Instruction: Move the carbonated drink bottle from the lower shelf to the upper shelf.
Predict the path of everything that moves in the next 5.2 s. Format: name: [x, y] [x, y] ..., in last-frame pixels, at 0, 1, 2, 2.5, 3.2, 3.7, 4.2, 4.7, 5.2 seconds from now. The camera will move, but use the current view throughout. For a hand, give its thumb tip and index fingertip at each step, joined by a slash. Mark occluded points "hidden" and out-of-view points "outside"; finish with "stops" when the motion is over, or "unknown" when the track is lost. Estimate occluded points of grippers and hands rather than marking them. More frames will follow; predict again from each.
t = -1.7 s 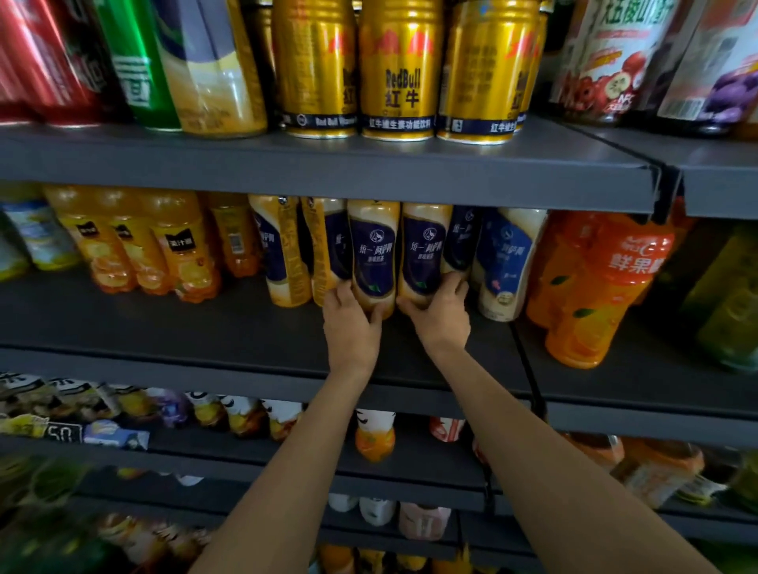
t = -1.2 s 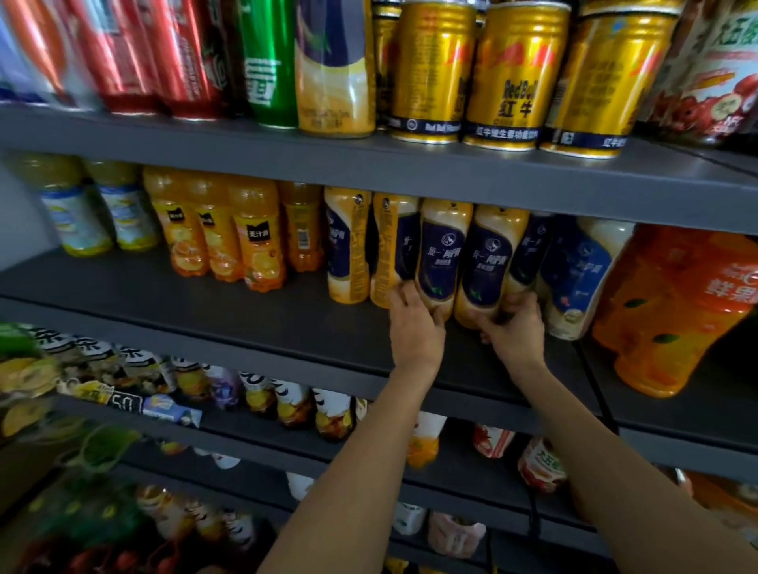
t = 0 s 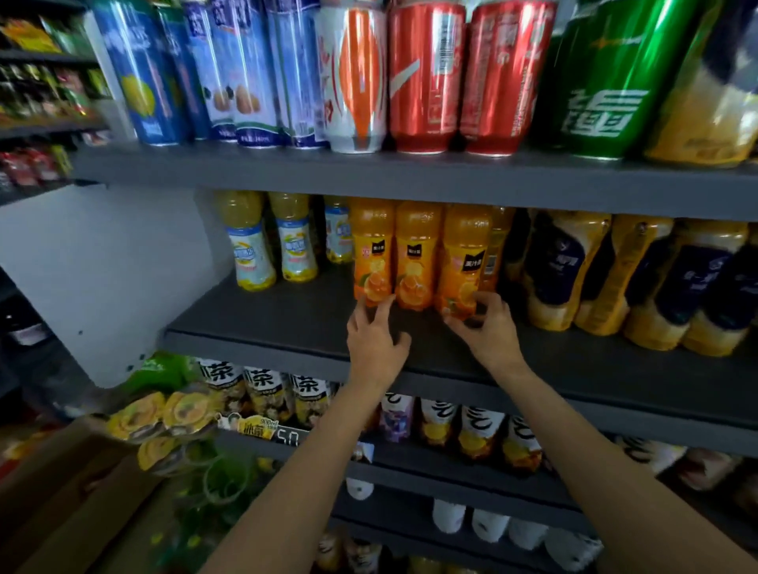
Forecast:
left hand: [403, 330]/[389, 290] [316, 307]/[309, 276] outside outside outside outside outside outside unknown
right hand: [445, 316]/[474, 291] [410, 297]/[425, 257] outside outside outside outside outside outside unknown

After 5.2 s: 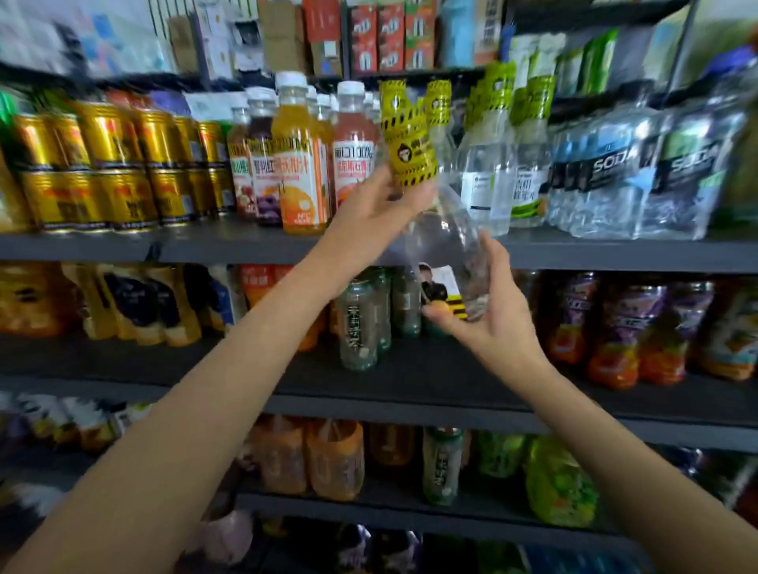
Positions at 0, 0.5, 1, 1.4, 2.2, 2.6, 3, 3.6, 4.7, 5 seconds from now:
clear bottle with yellow cap: [436, 231] [426, 160] [433, 162] [435, 196] stops
green jasmine tea bottle: [356, 323] [356, 323] [356, 323] [356, 323] [356, 323] [356, 323] [355, 313] [411, 307] stops
green jasmine tea bottle: [442, 465] [442, 465] [442, 465] [442, 465] [442, 464] [429, 433] [433, 324] [453, 310] stops
left hand: [431, 185]/[438, 174] [390, 206]/[393, 183] [411, 213]/[415, 177] [395, 237]/[404, 213] [367, 475]/[377, 452] [344, 399]/[351, 375] [369, 354]/[347, 334] [416, 341]/[390, 330] [541, 368]/[540, 353] [643, 470]/[640, 460]
right hand: [420, 306]/[470, 226] [406, 203]/[457, 152] [450, 211]/[456, 186] [489, 250]/[479, 228] [425, 455]/[453, 425] [402, 465]/[423, 414] [411, 324]/[439, 309] [441, 343]/[471, 326] [657, 388]/[667, 373] [743, 480]/[739, 469]

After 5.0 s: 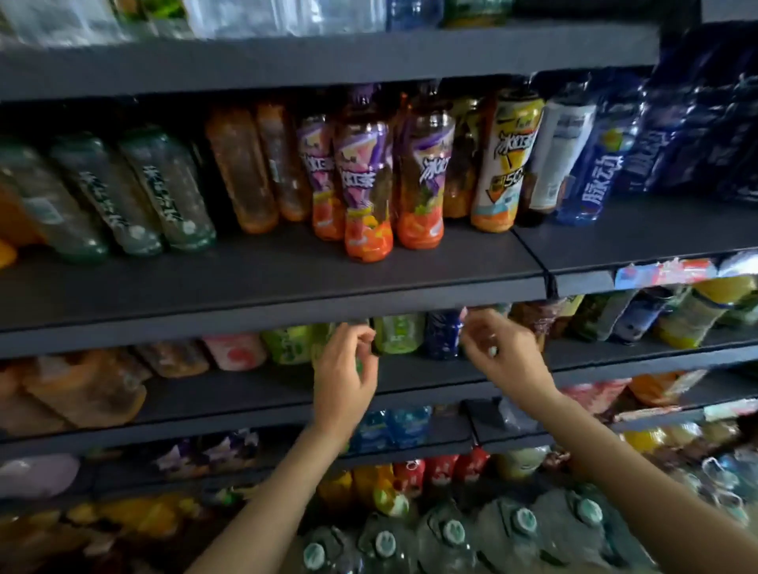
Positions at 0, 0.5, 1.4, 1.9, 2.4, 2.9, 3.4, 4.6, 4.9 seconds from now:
green jasmine tea bottle: hidden [489, 330] [449, 355] [155, 209] outside outside [21, 208] [19, 214] [19, 214]
blue sports drink bottle: [444, 334] [444, 334] [444, 334] hidden hidden hidden hidden [443, 330] [486, 366]
left hand: [367, 345]/[370, 335] [380, 394]/[370, 367] [356, 365]/[346, 337] [194, 303]/[147, 264] [41, 278]/outside [49, 274]/outside [54, 288]/[40, 277] [384, 417]/[380, 393] [417, 409]/[412, 382]
right hand: [461, 335]/[462, 325] [463, 362]/[489, 340] [435, 396]/[438, 341] [143, 261]/[181, 226] [79, 284]/[84, 263] [95, 285]/[81, 253] [114, 281]/[97, 247] [429, 323]/[449, 315] [477, 391]/[492, 359]

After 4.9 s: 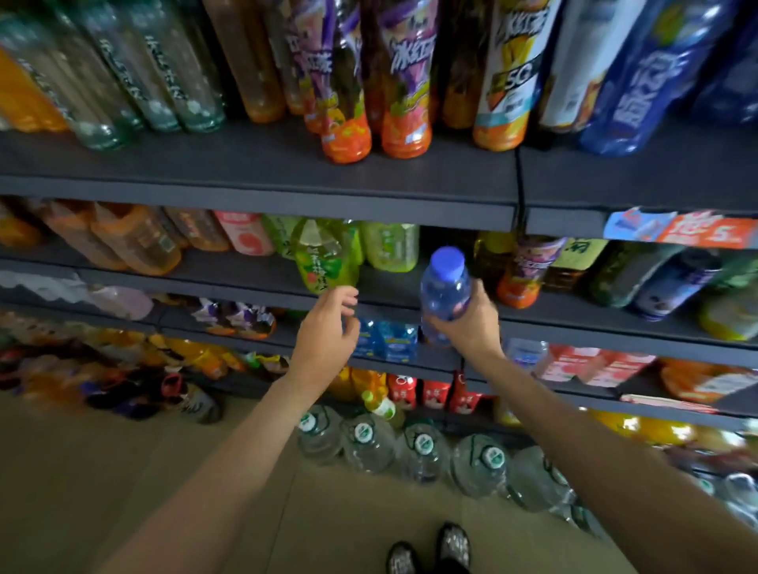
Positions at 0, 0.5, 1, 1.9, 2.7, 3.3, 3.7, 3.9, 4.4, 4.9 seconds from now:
blue sports drink bottle: [444, 296] outside [718, 71] outside hidden hidden hidden hidden hidden hidden
white-label tea bottle with black cap: [583, 65] [583, 65] [583, 65] [558, 56] [122, 170] outside outside outside [14, 222] [2, 221]
left hand: [350, 313]/[353, 290] [544, 205]/[552, 170] [580, 156]/[556, 128] [510, 185]/[502, 167] [182, 244]/[128, 171] outside outside outside outside outside
right hand: [425, 316]/[454, 292] [742, 127]/outside [679, 155]/[709, 145] outside outside outside outside outside [11, 244]/[43, 225] [11, 246]/[39, 232]

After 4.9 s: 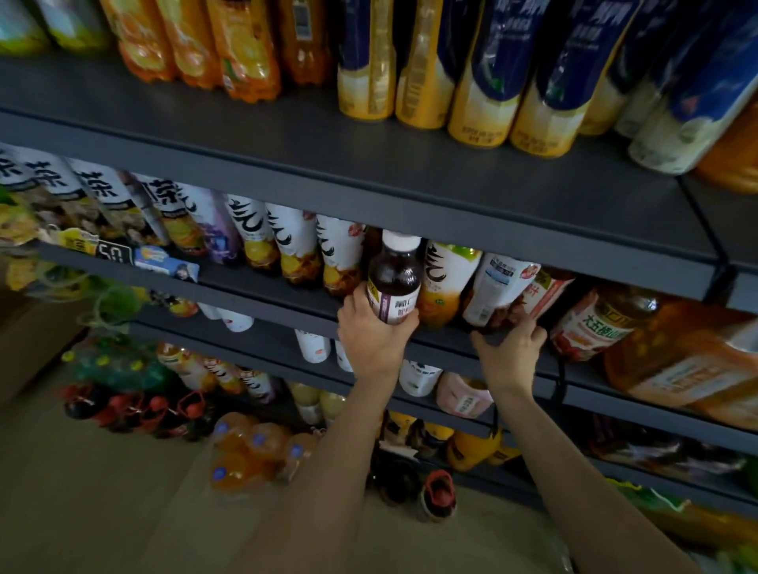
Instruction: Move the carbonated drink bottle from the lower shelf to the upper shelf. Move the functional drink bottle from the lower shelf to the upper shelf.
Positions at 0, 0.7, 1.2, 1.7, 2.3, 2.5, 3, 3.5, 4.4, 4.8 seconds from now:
white-label tea bottle with black cap: [497, 290] [497, 290] [497, 290] [497, 290] [497, 290] [497, 290] [499, 285] [440, 270] [436, 266] [436, 266]
white and orange tea bottle: [445, 284] [445, 284] [445, 284] [445, 284] [445, 284] [445, 284] [447, 274] [389, 258] [360, 249] [360, 249]
pink juice bottle: [541, 296] [541, 296] [541, 296] [541, 296] [541, 296] [541, 296] [541, 296] [541, 296] [547, 277] [527, 352]
brown hawthorn juice bottle: [600, 322] [600, 322] [600, 322] [600, 322] [600, 322] [600, 322] [600, 322] [600, 322] [627, 345] [680, 411]

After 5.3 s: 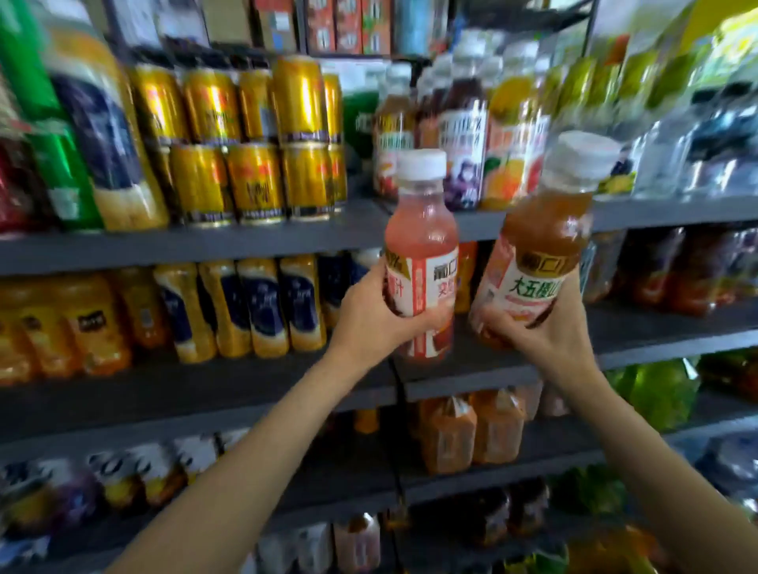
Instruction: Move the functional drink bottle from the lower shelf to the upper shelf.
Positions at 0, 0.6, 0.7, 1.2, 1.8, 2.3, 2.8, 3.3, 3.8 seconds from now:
pink juice bottle: [420, 258] [469, 121] [462, 126] [374, 136] [357, 135] [363, 134] [585, 126] [562, 134] hidden
brown hawthorn juice bottle: [539, 246] [564, 125] [567, 129] [492, 126] [416, 136] [409, 135] [409, 135] [409, 135] hidden
left hand: [450, 314]/[422, 273] [496, 155]/[453, 134] [489, 156]/[442, 137] [408, 159]/[356, 144] [390, 162]/[349, 145] [391, 187]/[357, 161] [522, 158]/[515, 120] [462, 201]/[464, 180] [363, 474]/[363, 452]
right hand: [482, 309]/[517, 266] [533, 167]/[579, 114] [534, 161]/[581, 120] [480, 166]/[522, 108] [426, 191]/[407, 162] [429, 172]/[420, 161] [557, 128]/[621, 83] [565, 196]/[564, 164] [447, 438]/[435, 420]

